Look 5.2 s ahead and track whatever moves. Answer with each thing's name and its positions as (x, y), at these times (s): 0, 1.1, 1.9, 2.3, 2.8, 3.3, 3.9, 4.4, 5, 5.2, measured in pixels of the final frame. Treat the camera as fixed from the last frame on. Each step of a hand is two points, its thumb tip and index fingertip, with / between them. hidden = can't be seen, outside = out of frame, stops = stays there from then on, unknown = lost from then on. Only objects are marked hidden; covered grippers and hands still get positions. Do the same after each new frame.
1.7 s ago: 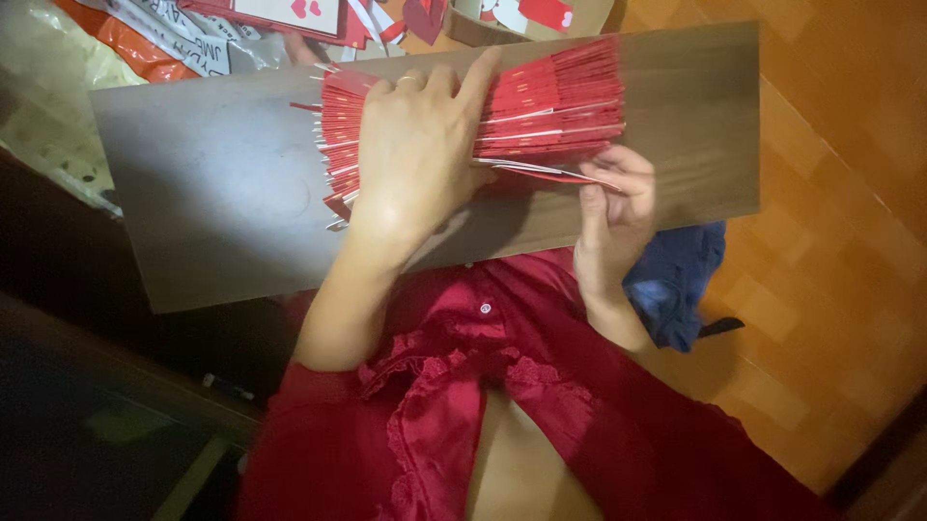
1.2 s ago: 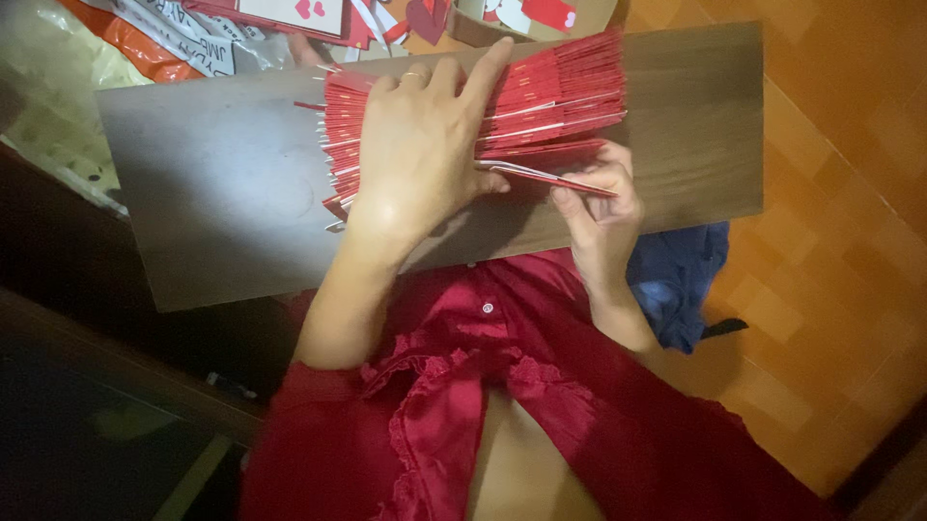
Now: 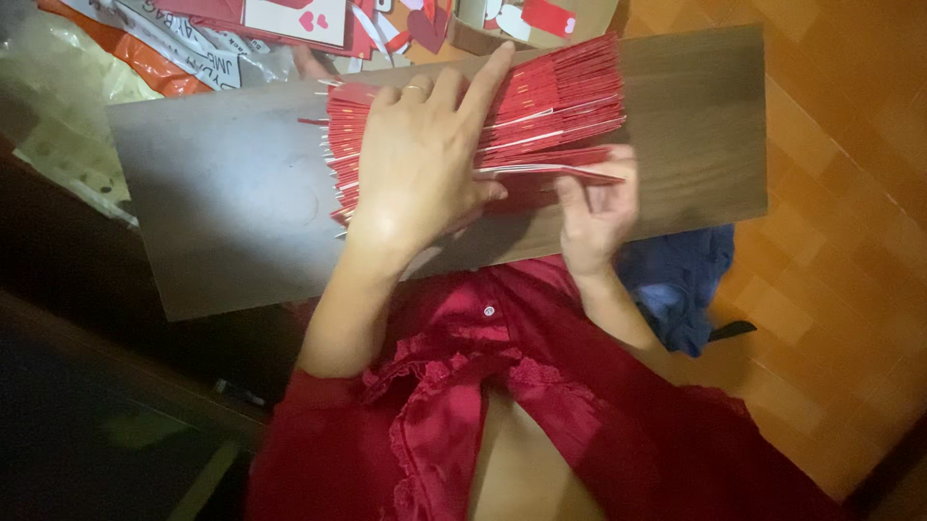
thick stack of red paper gift bags: (478, 127) (476, 129) (478, 126) (475, 126) (472, 130) (472, 130) (493, 73) (492, 99) (468, 144) (455, 142)
left hand: (497, 194)/(501, 39) (494, 175)/(482, 55) (499, 173)/(482, 51) (498, 173)/(485, 54) (494, 172)/(480, 60) (490, 170)/(465, 87) (409, 147)/(375, 47) (412, 138)/(395, 97) (405, 152)/(401, 94) (417, 155)/(428, 111)
right hand: (559, 178)/(588, 164) (561, 160)/(624, 108) (566, 150)/(628, 99) (757, 63)/outside (727, 49)/outside (677, 87)/(593, 19) (569, 156)/(632, 43) (528, 134)/(576, 56) (537, 144)/(585, 79) (541, 152)/(590, 91)

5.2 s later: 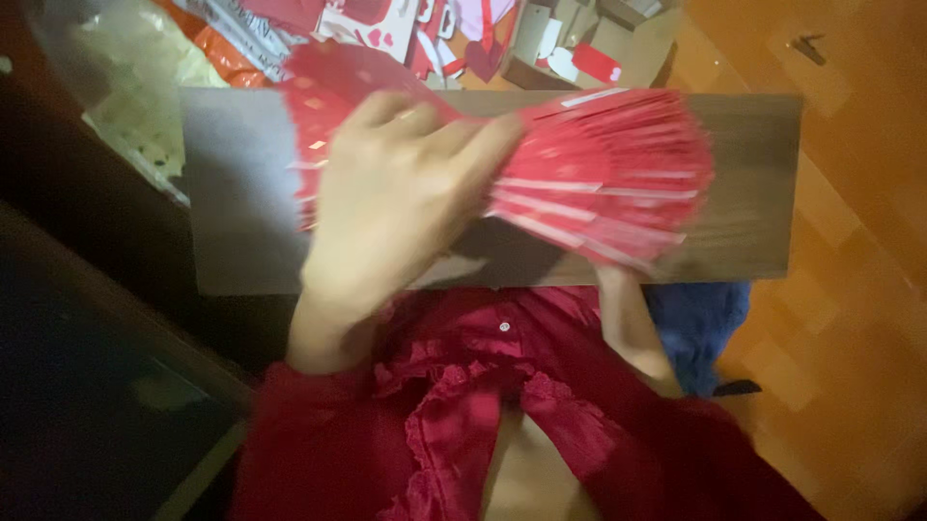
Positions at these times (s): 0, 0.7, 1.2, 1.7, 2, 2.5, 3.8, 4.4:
thick stack of red paper gift bags: (500, 166) (530, 149) (526, 173) (517, 177) (512, 183) (502, 170) outside outside
left hand: (475, 173)/(496, 136) (526, 174)/(532, 111) (518, 180)/(523, 146) (505, 180)/(513, 147) (501, 179)/(513, 151) (502, 201)/(517, 146) outside outside
right hand: (574, 187)/(627, 137) (717, 178)/(677, 113) (696, 186)/(624, 115) (593, 237)/(635, 145) (570, 234)/(605, 166) (569, 217)/(597, 177) outside (484, 16)/(474, 0)

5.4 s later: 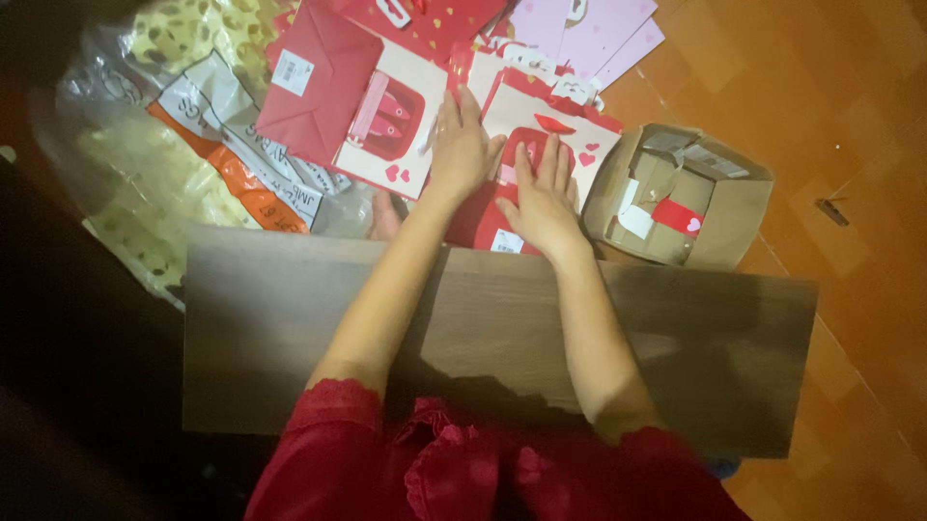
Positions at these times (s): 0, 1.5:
smaller stack of red and white gift bags: (352, 106) (282, 58)
left hand: (519, 124)/(460, 55) (306, 68)/(221, 56)
right hand: (493, 196)/(520, 133) (386, 185)/(356, 79)

